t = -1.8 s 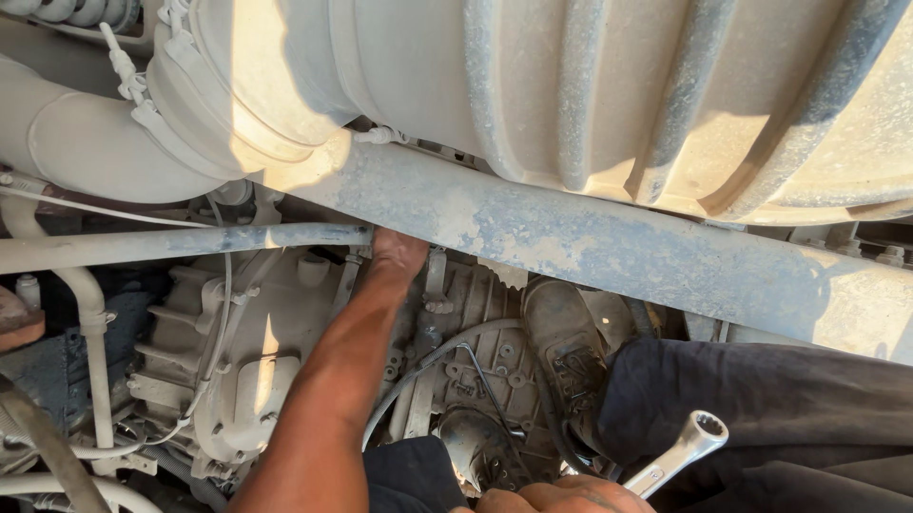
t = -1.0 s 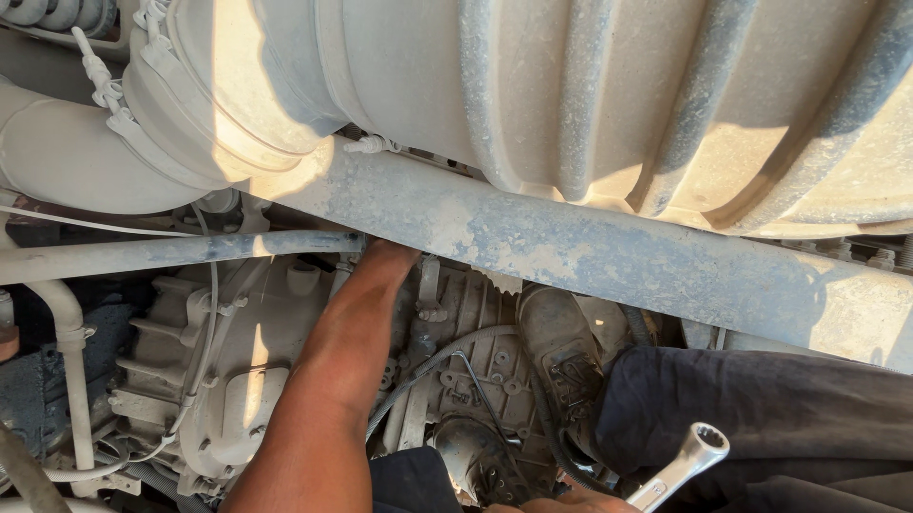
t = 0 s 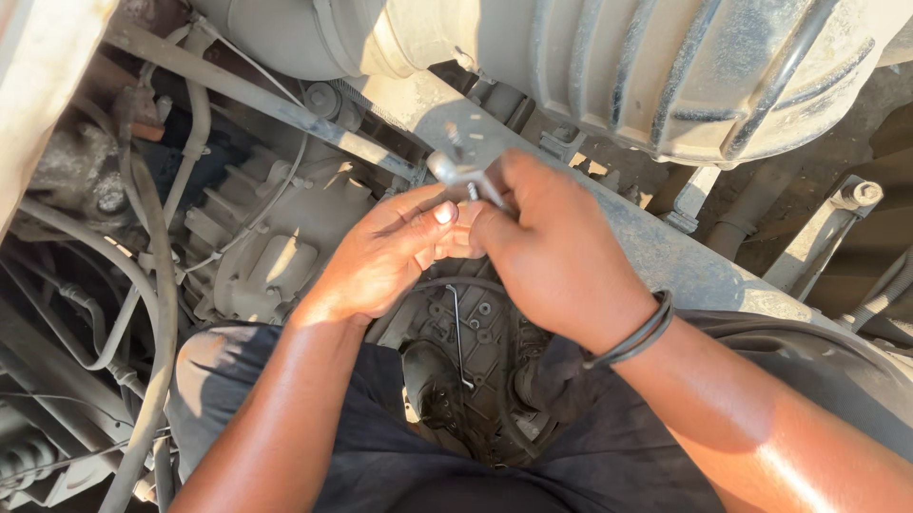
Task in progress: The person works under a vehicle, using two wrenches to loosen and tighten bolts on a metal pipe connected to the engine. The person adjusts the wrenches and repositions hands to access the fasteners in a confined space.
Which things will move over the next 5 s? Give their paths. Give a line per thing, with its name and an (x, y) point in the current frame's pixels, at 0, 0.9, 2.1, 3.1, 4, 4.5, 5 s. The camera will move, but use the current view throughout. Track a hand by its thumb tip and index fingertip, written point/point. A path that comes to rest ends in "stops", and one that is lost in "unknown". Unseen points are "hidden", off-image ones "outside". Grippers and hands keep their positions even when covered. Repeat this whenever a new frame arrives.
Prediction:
long offset ring wrench: (492, 194) (513, 215) (507, 229) (504, 233) (532, 301) (533, 301) (483, 222)
small open-end wrench: (472, 195) (334, 209) (349, 199) (353, 199) (380, 207) (387, 206) (348, 215)
left hand: (441, 224)/(470, 208) (351, 220)/(356, 213) (361, 211)/(365, 209) (364, 214)/(368, 209) (388, 223)/(392, 218) (397, 224)/(402, 223) (342, 193)/(371, 197)
right hand: (476, 210)/(488, 201) (484, 226)/(476, 230) (497, 245)/(484, 240) (492, 242)/(482, 239) (493, 253)/(486, 257) (503, 268)/(493, 264) (459, 195)/(459, 201)

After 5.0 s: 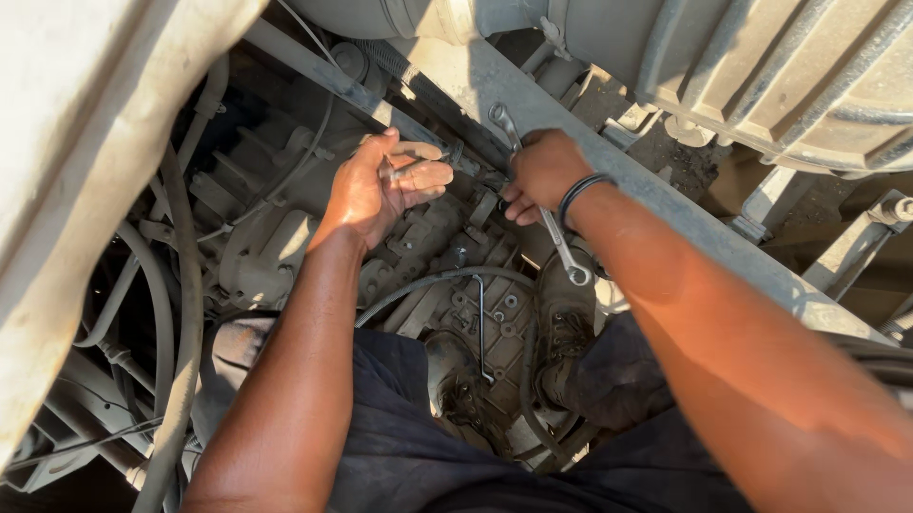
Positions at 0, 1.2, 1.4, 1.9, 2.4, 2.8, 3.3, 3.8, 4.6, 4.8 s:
long offset ring wrench: (539, 200) (498, 256) (498, 256) (492, 248) (492, 222) (474, 207) (478, 210) (468, 215) (459, 218) (469, 217)
small open-end wrench: (399, 172) (439, 185) (441, 186) (441, 177) (439, 177) (441, 173) (438, 176) (437, 179) (444, 180) (439, 172)
left hand: (398, 148)/(426, 157) (442, 197)/(434, 170) (443, 198)/(438, 175) (442, 186)/(440, 164) (439, 182)/(442, 158) (442, 180)/(443, 155) (439, 180)/(440, 162) (436, 186)/(438, 169) (442, 189)/(444, 165) (435, 185)/(439, 160)
right hand: (520, 167)/(515, 173) (492, 227)/(483, 227) (492, 228)/(483, 230) (486, 228)/(483, 216) (480, 204)/(473, 217) (466, 182)/(461, 196) (464, 215)/(467, 223) (461, 216)/(468, 224) (443, 230)/(458, 235) (459, 226)/(470, 217)

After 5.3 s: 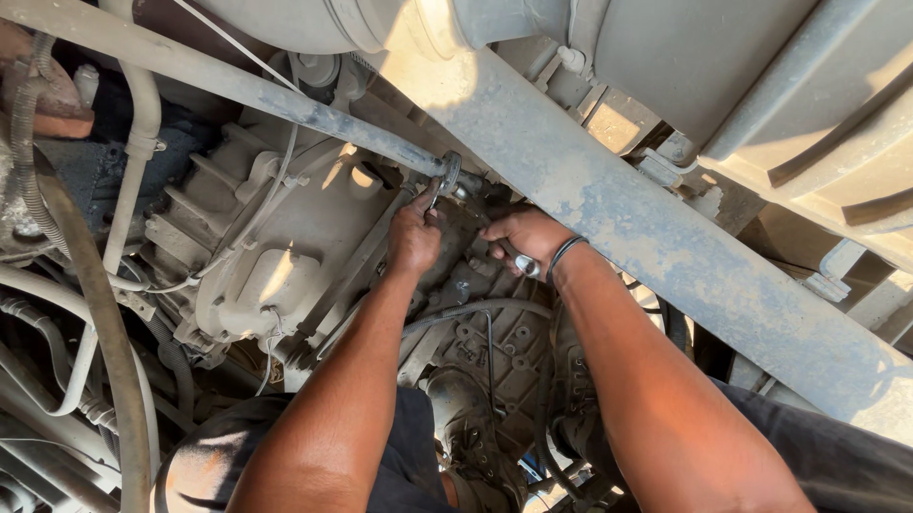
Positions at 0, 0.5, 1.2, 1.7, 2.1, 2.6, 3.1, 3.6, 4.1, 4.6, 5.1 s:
long offset ring wrench: (495, 232) (499, 223) (459, 244) (467, 248) (458, 243) (468, 248) (466, 251) (455, 262) (466, 260) stops
right hand: (483, 235)/(482, 245) (481, 209)/(483, 216) (454, 255)/(469, 235) (459, 258)/(468, 221) (452, 257)/(462, 249) (465, 243)/(471, 245) (460, 239)/(472, 237) (453, 220)/(466, 223) (457, 229)/(469, 222) (458, 246)/(468, 245) (460, 239)/(469, 243)

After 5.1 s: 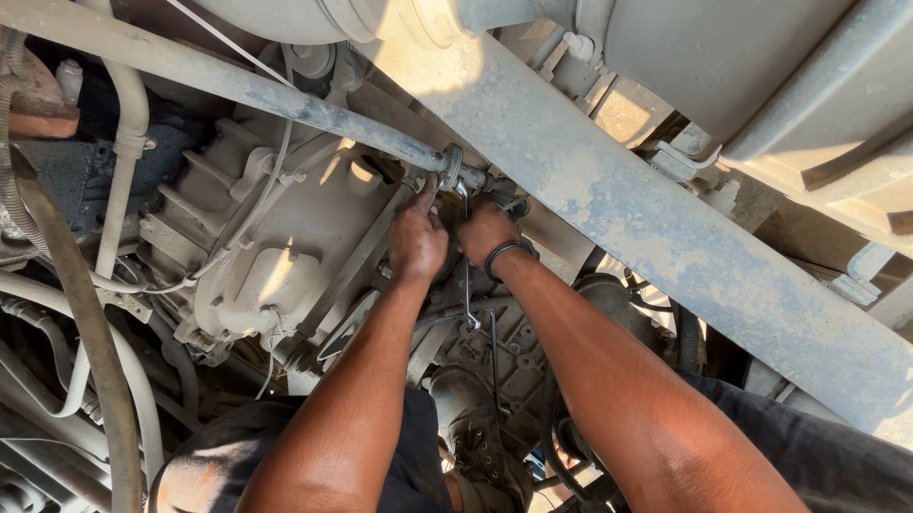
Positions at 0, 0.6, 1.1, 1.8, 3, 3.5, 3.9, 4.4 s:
small open-end wrench: (435, 200) (440, 204) (439, 192) (431, 204) (440, 191) (440, 177) (432, 181) (419, 197)
left hand: (429, 213)/(430, 175) (435, 215)/(432, 176) (443, 210)/(443, 192) (428, 219)/(434, 187) (422, 202)/(429, 173) (450, 190)/(443, 189) (427, 201)/(425, 202) (426, 202)/(423, 189)
right hand: (464, 237)/(473, 240) (462, 228)/(466, 231) (457, 236)/(459, 234) stops

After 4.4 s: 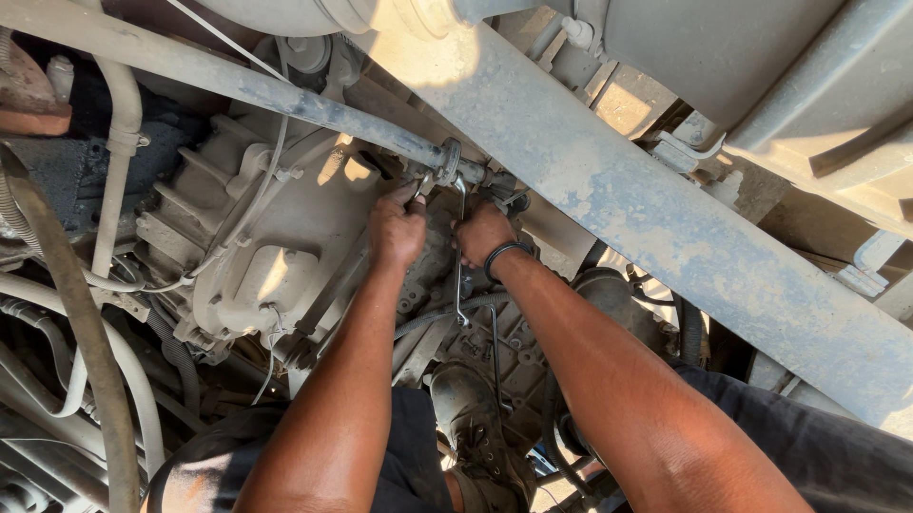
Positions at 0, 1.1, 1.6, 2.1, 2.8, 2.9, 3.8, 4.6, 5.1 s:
small open-end wrench: (415, 195) (436, 188) (431, 154) (438, 193) (442, 162) (439, 165) (438, 185) (430, 186) (437, 190)
left hand: (422, 200)/(419, 186) (429, 205)/(427, 171) (434, 183)/(440, 182) (435, 218)/(432, 179) (449, 176)/(454, 180) (442, 173)/(446, 176) (433, 208)/(427, 187) (431, 215)/(424, 176) (444, 230)/(426, 169)

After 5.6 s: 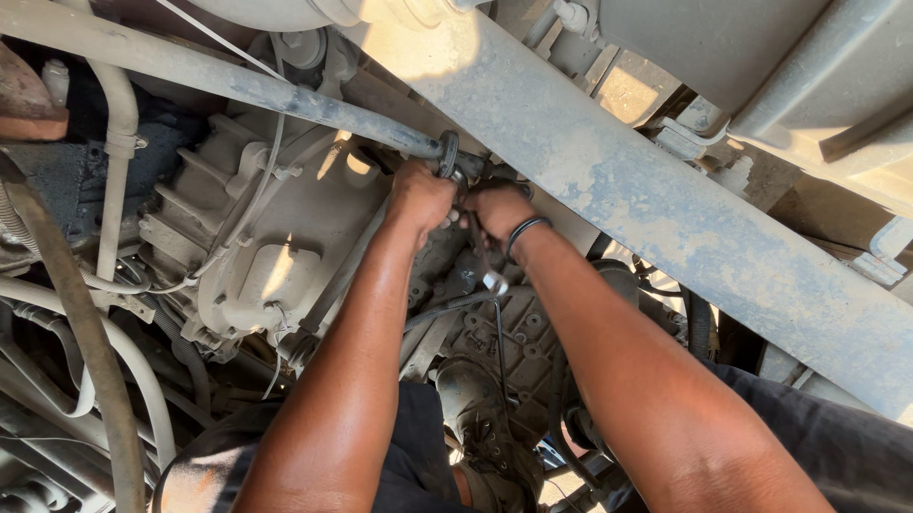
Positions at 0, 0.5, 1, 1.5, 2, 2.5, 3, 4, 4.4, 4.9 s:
long offset ring wrench: (476, 238) (463, 249) stops
small open-end wrench: (439, 170) (441, 165) (432, 172) (429, 192) (431, 170) (431, 185) (436, 182) (437, 180) (416, 139) (427, 149)
left hand: (447, 189)/(450, 183) (446, 179)/(452, 180) (439, 186)/(440, 188) (436, 170)/(445, 161) (434, 181)/(430, 170) (434, 219)/(425, 189) (437, 210)/(431, 183) (442, 216)/(436, 195) (417, 168)/(430, 147) (438, 163)/(428, 168)
right hand: (465, 201)/(457, 215) (456, 212)/(467, 206) (459, 223)/(456, 224) stops

